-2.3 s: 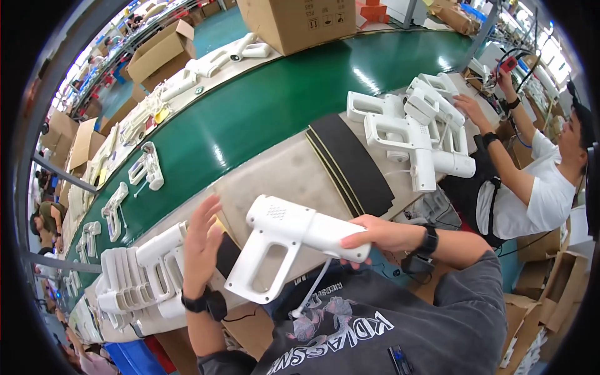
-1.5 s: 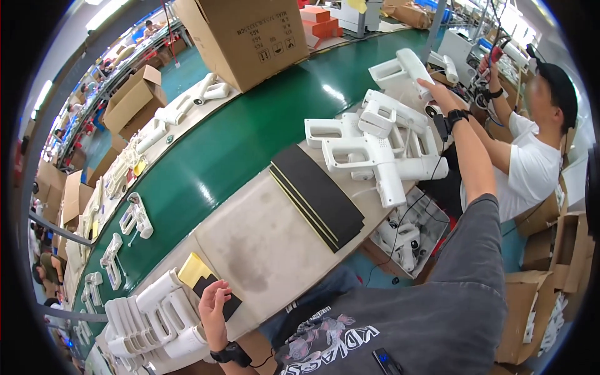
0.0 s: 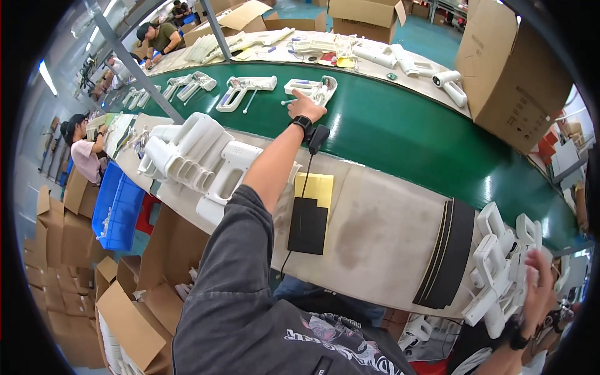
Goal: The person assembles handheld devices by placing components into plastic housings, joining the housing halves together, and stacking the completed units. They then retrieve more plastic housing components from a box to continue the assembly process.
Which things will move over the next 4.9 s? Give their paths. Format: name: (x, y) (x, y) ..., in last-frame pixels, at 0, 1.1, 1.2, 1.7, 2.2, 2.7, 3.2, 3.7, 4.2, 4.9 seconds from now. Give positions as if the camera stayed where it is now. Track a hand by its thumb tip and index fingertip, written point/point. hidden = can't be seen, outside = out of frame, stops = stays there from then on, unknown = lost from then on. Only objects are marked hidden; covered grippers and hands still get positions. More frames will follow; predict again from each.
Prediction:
white housing half with motor and wires: (314, 91) (384, 176) (391, 182) (375, 231) (357, 227) stops
yellow-backed sheet of black foam pads: (310, 214) (308, 212) (307, 214) (272, 250) (283, 261) (300, 251) (317, 256) (310, 269) (296, 269) (303, 265)
small black foam pad: hidden hidden hidden (261, 228) (271, 240) (293, 232) (318, 261) (313, 287) (363, 214) (359, 216)
small black foam pad: hidden hidden hidden hidden hidden hidden hidden hidden (289, 261) (313, 270)
left hand: (324, 112)/(291, 91) (319, 232)/(290, 203) (316, 229)/(284, 201) (267, 260)/(266, 231) (274, 271)/(275, 244) (294, 261)/(296, 236) (309, 283)/(314, 266) (294, 304)/(307, 291) (282, 287)/(291, 268) (302, 290)/(303, 275)
right hand: (530, 269)/(534, 252) (414, 169)/(384, 178) (429, 177)/(400, 189) (407, 214)/(403, 231) (396, 195)/(397, 203) (367, 222)/(365, 216) (333, 269)/(329, 256) (328, 294)/(320, 283) (364, 221)/(366, 211) (318, 282)/(310, 264)

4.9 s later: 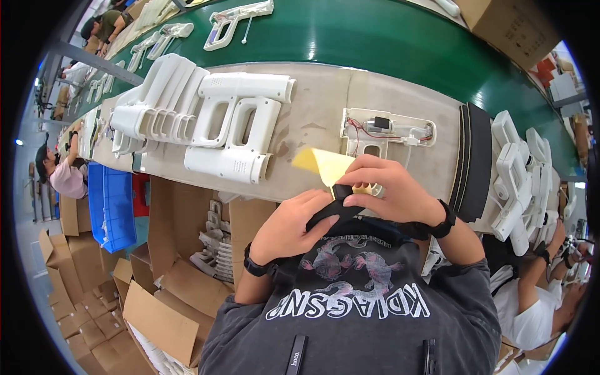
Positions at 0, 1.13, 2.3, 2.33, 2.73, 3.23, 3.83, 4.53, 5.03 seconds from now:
white housing half with motor and wires: (381, 133) (381, 133) (381, 133) (381, 133) (381, 133) (378, 136) (375, 135) (376, 76) (408, 13)
white housing cover half: (237, 94) (237, 94) (349, 99) (353, 102) (378, 129) (378, 131) (375, 131) (375, 73) (408, 13)
yellow-backed sheet of black foam pads: (332, 187) (341, 188) (468, 159) stops
small black foam pad: (342, 192) hidden (355, 169) (355, 169) hidden hidden hidden hidden hidden
left hand: (333, 220)/(331, 202) (333, 226)/(338, 183) (343, 152)/(304, 127) (345, 153)/(306, 129) (363, 149)/(324, 111) (356, 139)/(354, 106) (350, 142)/(354, 101) (339, 72)/(316, 38) (245, 222)/(243, 219)
right hand: (351, 206)/(339, 185) (374, 208)/(360, 176) (424, 139)/(441, 94) (424, 139)/(440, 94) (425, 142)/(425, 104) (419, 148)/(416, 114) (412, 139)/(407, 120) (423, 82)/(405, 74) (427, 23)/(421, 27)

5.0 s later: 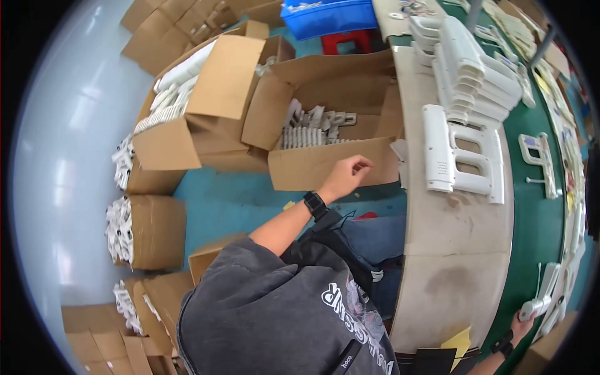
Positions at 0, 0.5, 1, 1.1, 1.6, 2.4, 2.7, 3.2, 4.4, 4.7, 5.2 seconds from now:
white housing half with motor and wires: (544, 292) (524, 337) stops
white housing cover half: (544, 292) (524, 337) stops
bunch of white housing halves: (319, 119) (319, 119) (319, 119) (319, 119) (329, 123) (322, 120) (331, 109) (338, 88) (502, 241) (483, 306) (452, 281)
left hand: (370, 170)/(372, 167) (300, 171)/(298, 169) (312, 137)/(307, 131) (320, 133)/(311, 127) (327, 126)/(312, 116) (322, 115)/(313, 112) (334, 110)/(323, 103) (345, 106)/(330, 91) (419, 249)/(461, 166) (441, 299)/(479, 271) (443, 257)/(456, 217)
right hand: (536, 311)/(533, 306) (527, 284)/(527, 274) (344, 109)/(348, 114) (358, 120)/(363, 128) (351, 120)/(357, 126) (347, 113)/(332, 117) (337, 117)/(342, 112) (371, 91)/(355, 88) (487, 326)/(523, 295) (479, 365)/(501, 343) (474, 295)/(491, 289)

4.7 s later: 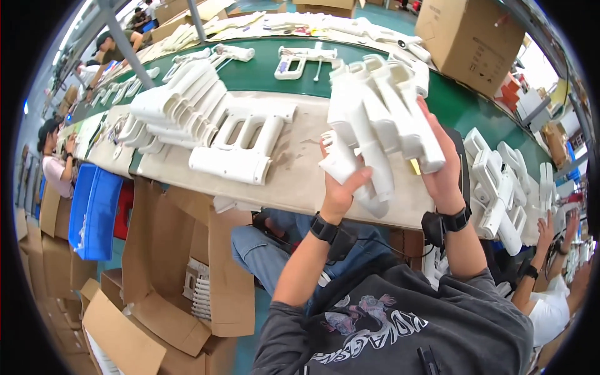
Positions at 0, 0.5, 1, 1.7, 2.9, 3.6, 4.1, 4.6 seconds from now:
bunch of white housing halves: (380, 127) (350, 165) stops
white housing half: hidden (371, 107) (370, 106) (252, 85) (260, 29) (248, 119) (279, 72) (303, 78)
white housing half: hidden hidden hidden (339, 145) (323, 119) (177, 283) (176, 257) (179, 269)
left hand: (366, 174)/(343, 134) (327, 174)/(290, 158) (357, 130)/(335, 99) (375, 132)/(359, 115) (341, 169)/(312, 141) (214, 324)/(204, 319) (207, 303)/(199, 296) (207, 308)/(201, 301)
right hand: (437, 116)/(418, 98) (368, 138)/(366, 121) (370, 153)/(385, 105) (276, 114)/(255, 68) (291, 46)/outside (302, 143)/(259, 110) (278, 85)/(283, 57) (295, 86)/(301, 68)

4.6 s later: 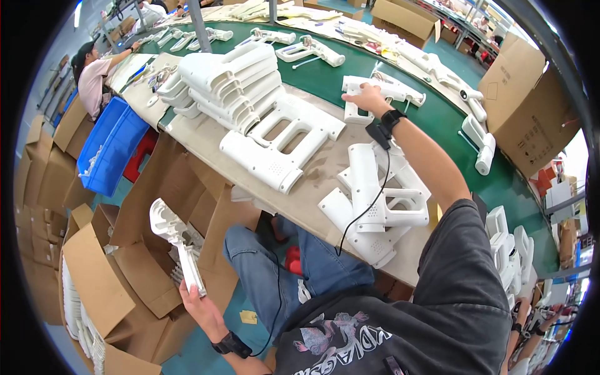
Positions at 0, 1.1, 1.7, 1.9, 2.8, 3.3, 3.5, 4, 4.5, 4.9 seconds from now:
white housing half: (361, 96) (302, 104) (318, 122) (324, 124) hidden hidden hidden hidden hidden hidden
white housing half: (176, 239) (184, 194) (246, 116) (273, 104) (298, 106) (296, 107) (296, 109) (305, 108) (305, 108) hidden
white housing half: hidden hidden (410, 148) (410, 148) (410, 148) (410, 148) (410, 148) (410, 148) (412, 132) (296, 95)
white housing half: (372, 195) (372, 195) (372, 195) (372, 195) (372, 195) (372, 195) (372, 195) (372, 195) (368, 194) (361, 181)
left hand: (191, 285)/(186, 275) (198, 259)/(173, 250) (242, 184)/(211, 166) (263, 163)/(234, 142) (278, 172)/(242, 153) (298, 165)/(248, 163) (291, 164)/(244, 166) (353, 195)/(327, 166) (401, 238)/(408, 199) (393, 211)/(406, 180)
right hand: (350, 99)/(362, 83) (337, 122)/(337, 94) (326, 122)/(327, 107) (338, 96)/(337, 84) (334, 133)/(330, 95) (337, 128)/(326, 91) (339, 134)/(327, 94) (422, 141)/(416, 119) (417, 150)/(411, 140) (314, 109)/(305, 111)

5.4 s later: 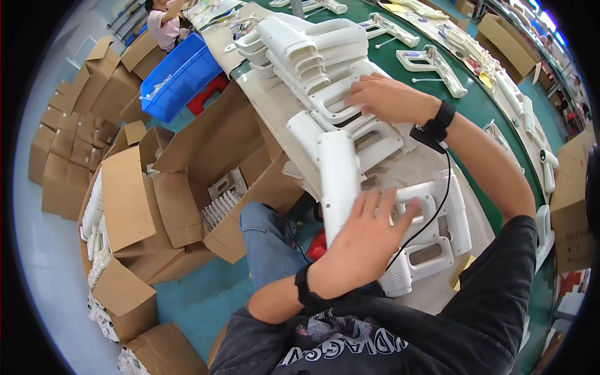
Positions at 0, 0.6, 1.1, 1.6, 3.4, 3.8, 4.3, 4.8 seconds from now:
white housing half: (347, 192) (377, 170) (395, 83) (380, 87) hidden hidden hidden hidden
white housing half: (448, 208) (448, 208) (448, 208) (448, 208) (373, 65) (374, 68) (320, 71) hidden
white housing half: (401, 262) (401, 262) (401, 262) (401, 262) (321, 169) (329, 152) (295, 150) hidden
left hand: (387, 241)/(415, 199) (371, 245)/(424, 230) (292, 145)/(314, 113) (371, 198)/(376, 180) (311, 187)/(334, 156) (311, 169)/(335, 138) (269, 158)/(271, 134) (221, 204)/(218, 202)
right hand: (368, 108)/(355, 106) (443, 142)/(406, 106) (433, 137)/(444, 102) (402, 120)/(427, 96) (401, 88)/(415, 66) (394, 91)/(411, 67) (341, 122)/(333, 100) (233, 166)/(236, 168)

